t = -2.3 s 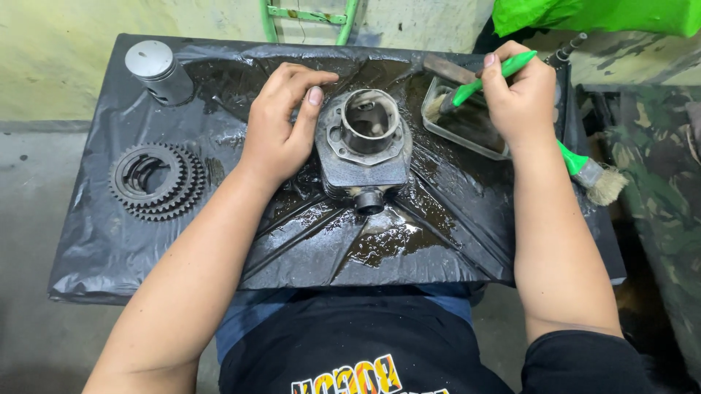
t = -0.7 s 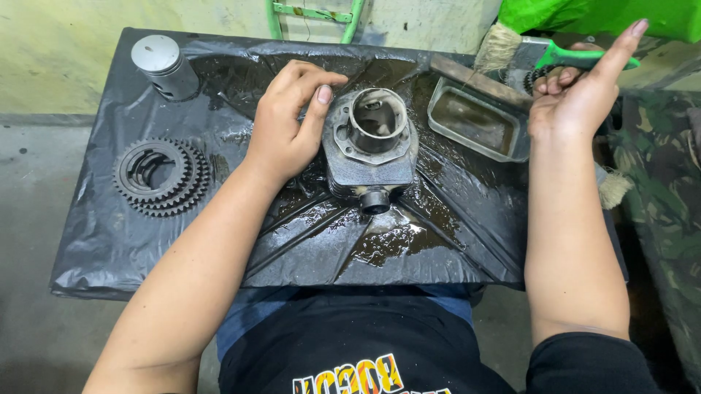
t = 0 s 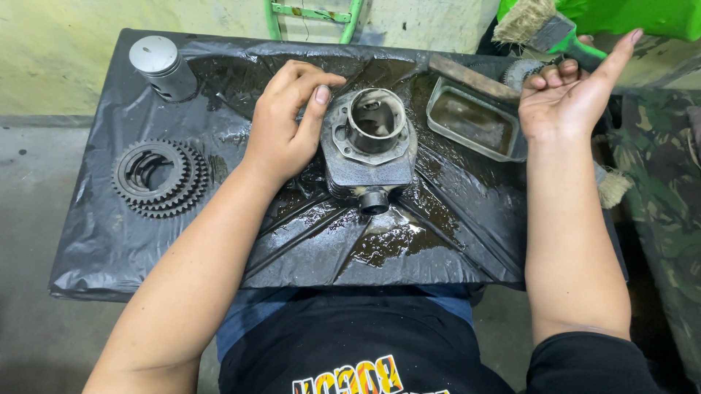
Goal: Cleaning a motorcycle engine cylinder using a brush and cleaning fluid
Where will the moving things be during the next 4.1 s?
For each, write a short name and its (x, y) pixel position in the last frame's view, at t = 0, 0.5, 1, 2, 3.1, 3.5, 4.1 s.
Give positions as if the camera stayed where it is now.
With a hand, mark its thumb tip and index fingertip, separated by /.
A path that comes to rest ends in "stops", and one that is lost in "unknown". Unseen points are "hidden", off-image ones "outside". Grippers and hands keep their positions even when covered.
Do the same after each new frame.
green-handled paintbrush: (567, 44) (558, 52) (542, 66) (555, 65) (481, 85) (473, 86) (492, 86)
right hand: (639, 39)/(587, 49) (641, 36)/(583, 52) (604, 29)/(554, 61) (616, 27)/(587, 64) (545, 44)/(508, 70) (541, 55)/(501, 72) (553, 49)/(522, 70)

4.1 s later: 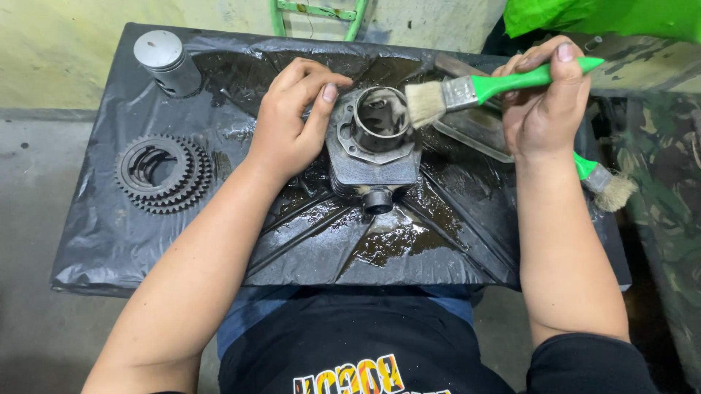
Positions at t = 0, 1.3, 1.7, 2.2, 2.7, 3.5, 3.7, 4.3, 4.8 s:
green-handled paintbrush: (499, 85) (473, 92) (496, 70) (451, 85) (465, 67) (472, 67) (487, 60) (487, 77) (462, 125)
right hand: (564, 48)/(530, 70) (528, 58)/(501, 77) (564, 42)/(530, 60) (501, 62)/(483, 66) (513, 51)/(496, 56) (519, 53)/(501, 55) (536, 46)/(516, 51) (542, 46)/(514, 61) (495, 92)/(478, 100)

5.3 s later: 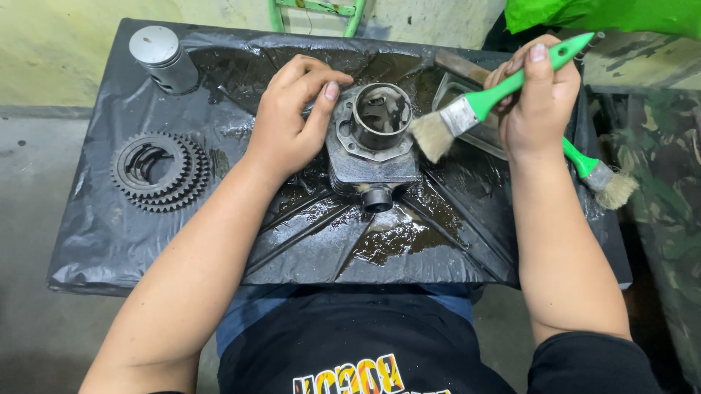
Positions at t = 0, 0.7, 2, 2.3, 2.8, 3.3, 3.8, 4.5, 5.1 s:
green-handled paintbrush: (495, 95) (494, 88) (484, 119) (481, 120) (444, 141) (467, 144) (417, 153) (424, 160) (475, 140)
right hand: (531, 48)/(514, 70) (528, 45)/(516, 68) (508, 70)/(498, 94) (496, 76)/(484, 103) (480, 114)/(458, 127) (498, 110)/(472, 136) (440, 152)/(424, 148) (448, 155)/(430, 158) (512, 105)/(477, 130)

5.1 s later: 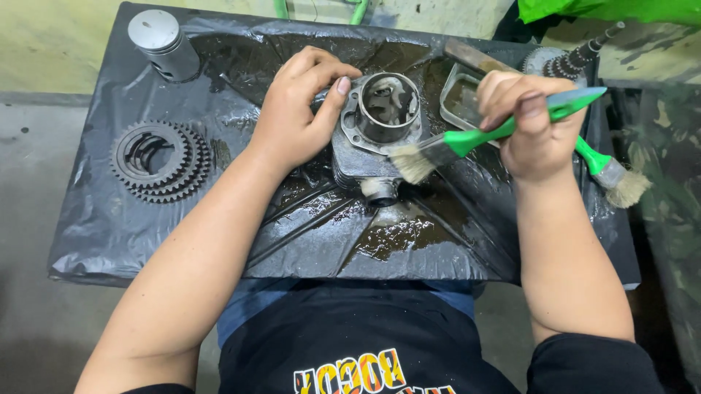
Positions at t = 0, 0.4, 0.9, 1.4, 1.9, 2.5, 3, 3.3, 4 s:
green-handled paintbrush: (485, 135) (440, 140) (483, 134) (428, 143) (493, 116) (489, 111) (438, 139) (472, 125) (439, 133)
right hand: (526, 99)/(488, 125) (461, 134)/(444, 136) (517, 102)/(486, 126) (450, 139)/(431, 135) (542, 67)/(509, 104) (532, 66)/(498, 95) (462, 131)/(442, 129) (501, 87)/(479, 109) (468, 107)/(451, 118)

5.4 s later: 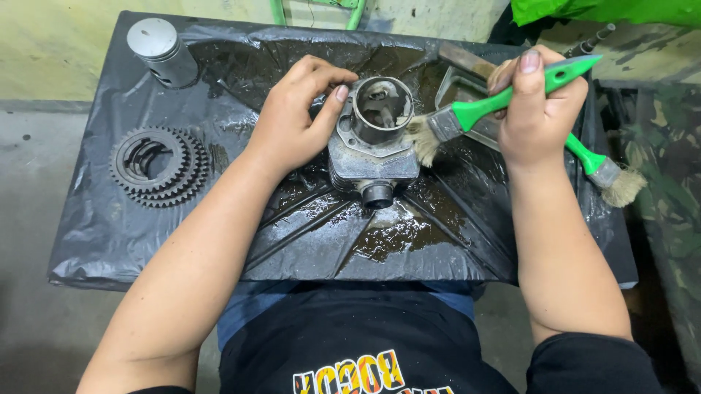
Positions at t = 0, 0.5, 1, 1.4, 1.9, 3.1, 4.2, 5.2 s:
green-handled paintbrush: (490, 105) (489, 105) (486, 81) (484, 80) (494, 98) (493, 97) (434, 30) (346, 48)
left hand: (341, 92)/(353, 79) (341, 91)/(353, 80) (342, 92)/(354, 80) (342, 92)/(354, 80) (342, 93)/(355, 80) (341, 92)/(353, 80) (296, 68)/(328, 44) (291, 59)/(326, 48)
right hand: (528, 53)/(500, 89) (525, 54)/(498, 94) (518, 39)/(500, 70) (499, 51)/(488, 69) (508, 55)/(483, 94) (512, 57)/(483, 97) outside/(432, 27) (331, 30)/(355, 48)

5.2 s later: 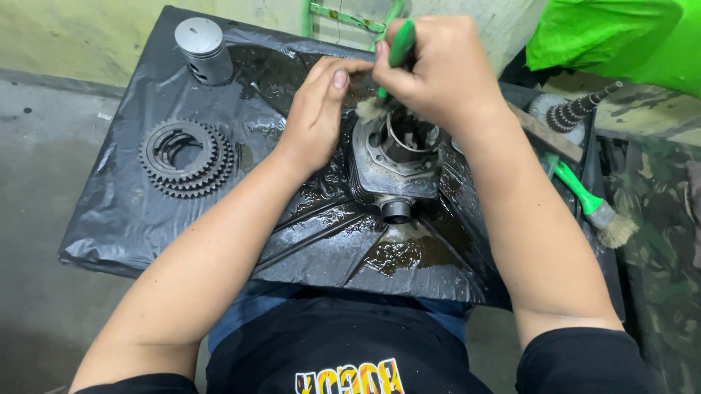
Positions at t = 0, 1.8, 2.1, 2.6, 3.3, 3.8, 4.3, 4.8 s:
green-handled paintbrush: (390, 71) hidden (363, 116) (380, 108) (422, 174) (493, 170) (496, 167) (487, 180)
left hand: (341, 74)/(368, 68) (330, 75)/(370, 70) (326, 73)/(367, 75) (336, 75)/(372, 79) (343, 77)/(374, 76) (392, 142)/(397, 98) (398, 154)/(407, 102) (395, 152)/(409, 102)

